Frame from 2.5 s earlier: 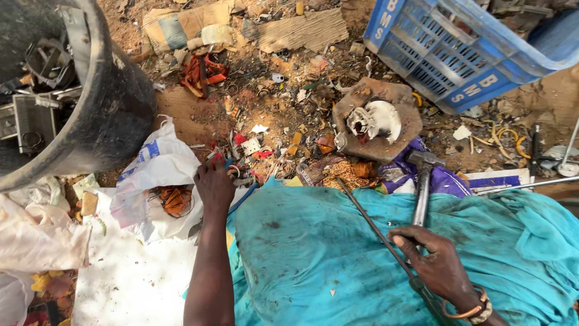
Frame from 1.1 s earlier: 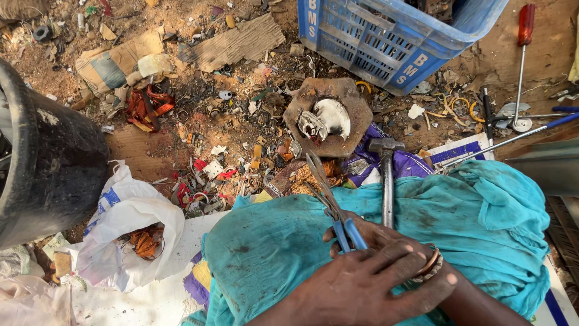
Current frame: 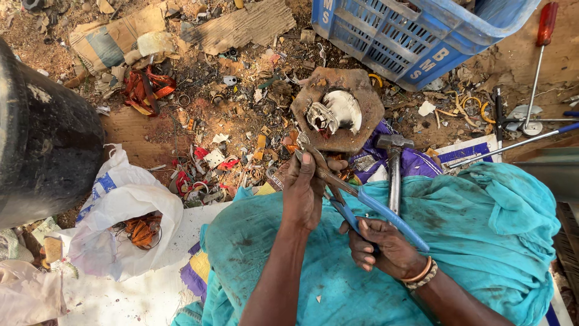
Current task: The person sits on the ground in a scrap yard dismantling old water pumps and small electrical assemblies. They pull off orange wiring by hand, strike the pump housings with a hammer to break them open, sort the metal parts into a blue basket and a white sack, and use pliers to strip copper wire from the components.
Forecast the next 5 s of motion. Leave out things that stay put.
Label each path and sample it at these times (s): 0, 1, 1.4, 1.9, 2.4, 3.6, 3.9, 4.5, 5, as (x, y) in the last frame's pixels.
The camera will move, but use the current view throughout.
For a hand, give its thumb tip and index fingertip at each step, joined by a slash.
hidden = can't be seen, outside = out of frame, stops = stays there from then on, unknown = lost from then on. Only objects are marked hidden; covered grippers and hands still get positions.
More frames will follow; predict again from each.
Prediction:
blue-handled metal snips: (348, 195) (342, 187) (340, 187) (339, 185) (327, 175) (392, 211) (396, 203) (402, 201) (351, 208)
white plastic cone housing: (335, 112) (335, 112) (335, 112) (335, 112) (335, 112) (335, 112) (335, 112) (321, 101) (320, 124)
small metal clamp piece: (302, 148) (304, 144) (304, 143) (296, 144) (288, 139) (101, 147) hidden hidden hidden
copper wire coil: hidden hidden hidden hidden hidden hidden hidden (324, 91) (315, 115)
left hand: (305, 158)/(318, 162) (310, 152)/(300, 136) (311, 152)/(299, 137) (293, 140)/(288, 132) (286, 140)/(289, 137) (95, 175)/(95, 153) (240, 139)/(230, 124) (319, 115)/(306, 106) (314, 138)/(293, 104)
right hand: (365, 219)/(341, 232) (333, 212)/(336, 198) (332, 211)/(333, 193) (336, 212)/(338, 202) (320, 196)/(325, 191) (400, 239)/(376, 215) (396, 229)/(380, 205) (406, 227)/(380, 206) (354, 211)/(365, 201)

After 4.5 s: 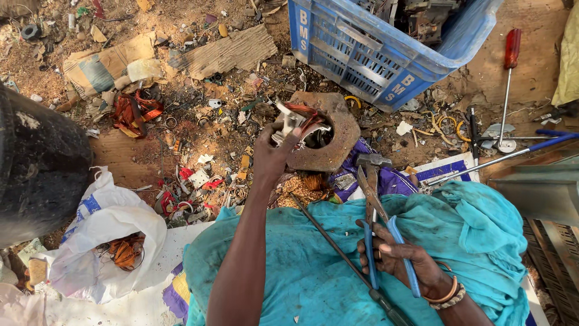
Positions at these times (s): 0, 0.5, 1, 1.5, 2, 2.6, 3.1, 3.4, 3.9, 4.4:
blue-handled metal snips: (380, 220) (329, 228) (324, 230) stops
white plastic cone housing: (300, 124) (298, 147) (311, 157) (313, 161) (318, 148) (319, 170) (316, 160) (298, 156) (272, 170) (274, 172)
copper wire coil: (306, 113) (297, 137) (326, 160) (297, 230) (268, 162) stops
copper wire coil: hidden (306, 155) (307, 157) (308, 161) (317, 144) (310, 160) (305, 173) (304, 173) (317, 190) (313, 204)
small white terminal piece: hidden hidden hidden hidden hidden hidden hidden hidden (310, 171) (326, 183)
left hand: (299, 137)/(288, 128) (292, 160)/(274, 127) (313, 171)/(302, 140) (292, 152)/(289, 138) (306, 162)/(294, 143) (319, 164)/(315, 150) (294, 150)/(296, 145) (272, 145)/(281, 142) (254, 148)/(265, 144) (255, 148)/(265, 146)
right hand: (383, 246)/(360, 224) (332, 230)/(345, 220) (325, 172)/(323, 161) (311, 228)/(305, 220) (326, 167)/(345, 132) (332, 168)/(326, 156) (332, 180)/(320, 170) (335, 174)/(334, 167) (346, 196)/(346, 190) (315, 204)/(308, 183)

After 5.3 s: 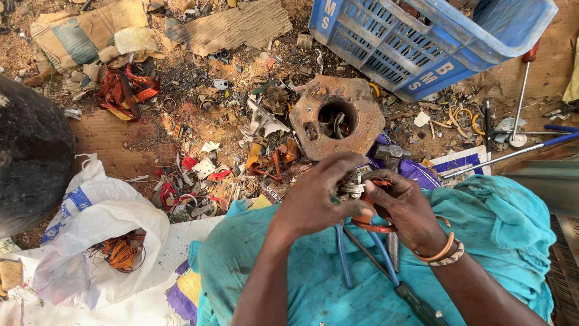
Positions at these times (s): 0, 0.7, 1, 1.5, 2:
blue-handled metal snips: (356, 233) (356, 233) (346, 224) (394, 220) (353, 234)
copper wire coil: (366, 208) (326, 177) stops
small white terminal piece: (353, 186) (300, 149) (295, 144) (296, 147) (299, 156)
left hand: (358, 193)/(349, 154) (312, 153)/(308, 152) (299, 143)/(307, 145) (297, 145)/(305, 145) (300, 155)/(307, 144)
right hand: (371, 186)/(362, 184) (330, 212)/(345, 178) (333, 260)/(349, 202) (425, 257)/(376, 221) (370, 271)/(342, 241)

